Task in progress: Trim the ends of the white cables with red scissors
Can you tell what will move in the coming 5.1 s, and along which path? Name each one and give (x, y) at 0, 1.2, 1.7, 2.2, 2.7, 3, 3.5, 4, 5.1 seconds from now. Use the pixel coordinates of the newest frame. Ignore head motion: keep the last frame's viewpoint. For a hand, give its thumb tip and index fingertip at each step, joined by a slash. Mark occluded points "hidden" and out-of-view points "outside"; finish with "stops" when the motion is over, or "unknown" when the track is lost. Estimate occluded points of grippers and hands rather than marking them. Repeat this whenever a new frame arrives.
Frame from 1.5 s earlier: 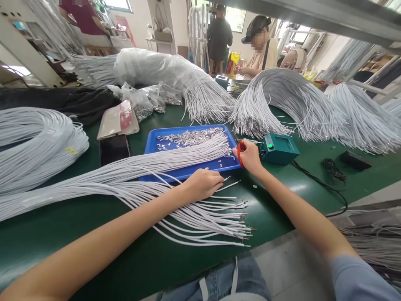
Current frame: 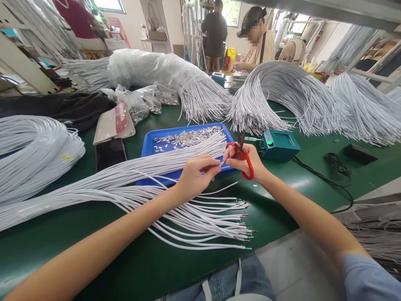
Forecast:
red scissors: (241, 156) (230, 156) (229, 161) (229, 164) (231, 160) (238, 151) (233, 152) (232, 152) (243, 154)
white cable: (219, 166) (208, 153) (209, 156) (208, 156) (208, 156) (216, 161) (222, 187) (222, 187) hidden
white cable: hidden hidden hidden hidden hidden hidden hidden (197, 158) (222, 164)
left hand: (220, 168)/(222, 170) (211, 157)/(211, 161) (212, 158)/(212, 163) (211, 158)/(213, 163) (211, 157)/(212, 161) (217, 164)/(219, 168) (213, 190)/(213, 195) (194, 166)/(195, 171) (223, 168)/(222, 176)
right hand: (222, 166)/(234, 159) (224, 158)/(229, 157) (220, 163)/(227, 163) (221, 166)/(235, 170) (221, 158)/(242, 165) (227, 148)/(242, 155) (227, 150)/(234, 154) (225, 152)/(231, 152) (236, 145)/(236, 162)

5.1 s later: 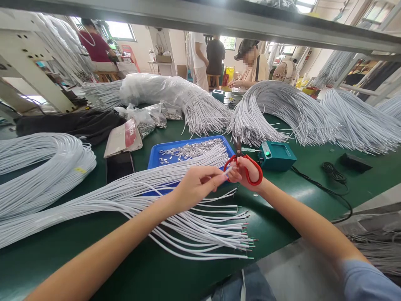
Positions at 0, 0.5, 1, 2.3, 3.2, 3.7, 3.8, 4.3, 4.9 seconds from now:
red scissors: (242, 165) (236, 172) (237, 169) (238, 172) (234, 174) (227, 175) (227, 175) (228, 177) (238, 170)
white cable: (224, 174) (217, 172) (216, 170) (210, 185) (210, 183) (208, 184) (207, 185) (206, 187) (211, 184)
left hand: (225, 177)/(224, 185) (219, 169)/(215, 181) (218, 170)/(218, 180) (222, 176)/(218, 177) (220, 173)/(218, 177) (218, 172)/(216, 176) (217, 173)/(216, 176) (216, 174)/(219, 177) (220, 175)/(219, 177)
right hand: (236, 156)/(237, 172) (229, 164)/(231, 180) (229, 164)/(232, 177) (225, 171)/(228, 174) (224, 172)/(228, 173) (221, 178)/(228, 177) (221, 178)/(227, 177) (221, 179)/(231, 181) (224, 171)/(231, 171)

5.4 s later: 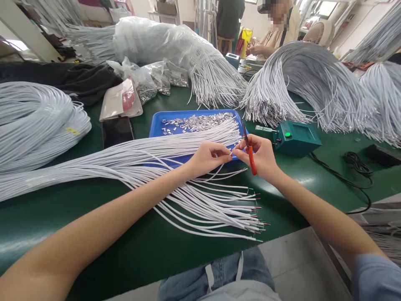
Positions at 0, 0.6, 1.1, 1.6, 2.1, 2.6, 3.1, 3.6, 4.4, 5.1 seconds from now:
red scissors: (250, 153) (246, 156) (252, 153) (250, 155) (251, 151) (252, 151) (247, 148) (240, 155) (251, 147) (251, 155)
left hand: (234, 158)/(231, 161) (239, 159)/(226, 161) (235, 158)/(228, 161) (237, 160)/(229, 163) (235, 158)/(230, 161) (233, 157)/(230, 160) (230, 146)/(227, 152) (229, 150)/(232, 152) (227, 144)/(224, 148) (238, 160)/(228, 162)
right hand: (231, 155)/(240, 152) (234, 154)/(240, 156) (236, 152)/(242, 152) (233, 155)/(241, 154) (231, 154)/(241, 152) (233, 156)/(242, 152) (237, 150)/(242, 149) (234, 157)/(243, 158) (240, 147)/(252, 151) (233, 154)/(241, 154)

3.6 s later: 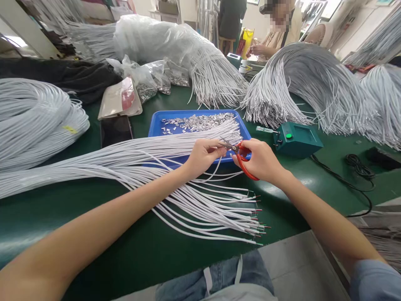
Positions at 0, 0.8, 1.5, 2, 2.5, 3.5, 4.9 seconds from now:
red scissors: (241, 156) (252, 147) (252, 156) (253, 153) (252, 153) (259, 142) (258, 140)
white cable: (219, 162) (221, 161) (223, 169) (222, 168) (224, 168) (224, 157) (250, 184)
left hand: (230, 150)/(233, 153) (227, 144)/(225, 148) (238, 161)/(229, 163) (236, 160)/(229, 162) (233, 158)/(229, 167) (233, 156)/(229, 159) (191, 148)/(196, 155)
right hand: (234, 157)/(243, 159) (241, 148)/(253, 152) (234, 155)/(242, 155) (236, 156)/(242, 155) (236, 155)/(243, 154) (242, 144)/(249, 143) (247, 135)/(253, 138)

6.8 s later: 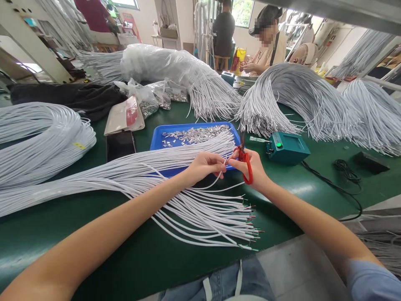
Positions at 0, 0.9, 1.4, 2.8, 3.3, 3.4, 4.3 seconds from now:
red scissors: (244, 160) (237, 156) (234, 160) (244, 154) (246, 159) stops
white cable: (221, 172) (211, 168) (213, 170) (210, 168) (218, 172) (218, 172) (217, 176)
left hand: (230, 168)/(226, 168) (221, 153)/(219, 157) (225, 159)/(222, 162) (223, 154)/(220, 155) (229, 165)/(225, 169) (231, 166)/(226, 170) (231, 168)/(226, 169)
right hand: (226, 161)/(234, 161) (231, 158)/(236, 157) (230, 163)/(232, 161) (235, 154)/(241, 156) (228, 163)/(237, 160) stops

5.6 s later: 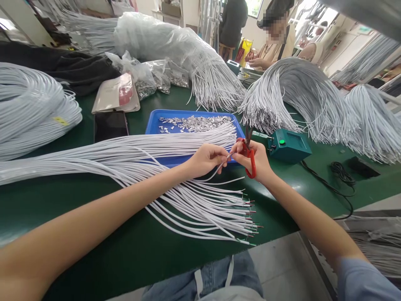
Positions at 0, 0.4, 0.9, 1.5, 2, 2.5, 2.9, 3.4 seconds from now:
red scissors: (248, 154) (251, 149) (253, 142) (255, 141) (258, 141) (260, 141) (277, 113) (262, 110)
white cable: (221, 165) (219, 164) (229, 180) (230, 183) (230, 183) (230, 183) hidden hidden
white cable: hidden hidden hidden (206, 144) (209, 146) (241, 152) (216, 112) (218, 111)
left hand: (233, 161)/(227, 164) (230, 159)/(226, 161) (224, 181)/(223, 183) (199, 149)/(199, 154) (209, 145)/(204, 149) (243, 158)/(241, 168) (217, 120)/(223, 125) (214, 119)/(218, 123)
right hand: (230, 157)/(239, 155) (236, 149)/(243, 149) (246, 138)/(248, 140) (248, 136)/(249, 138) (252, 134)/(253, 137) (249, 135)/(252, 138) (246, 103)/(251, 115) (219, 105)/(238, 108)

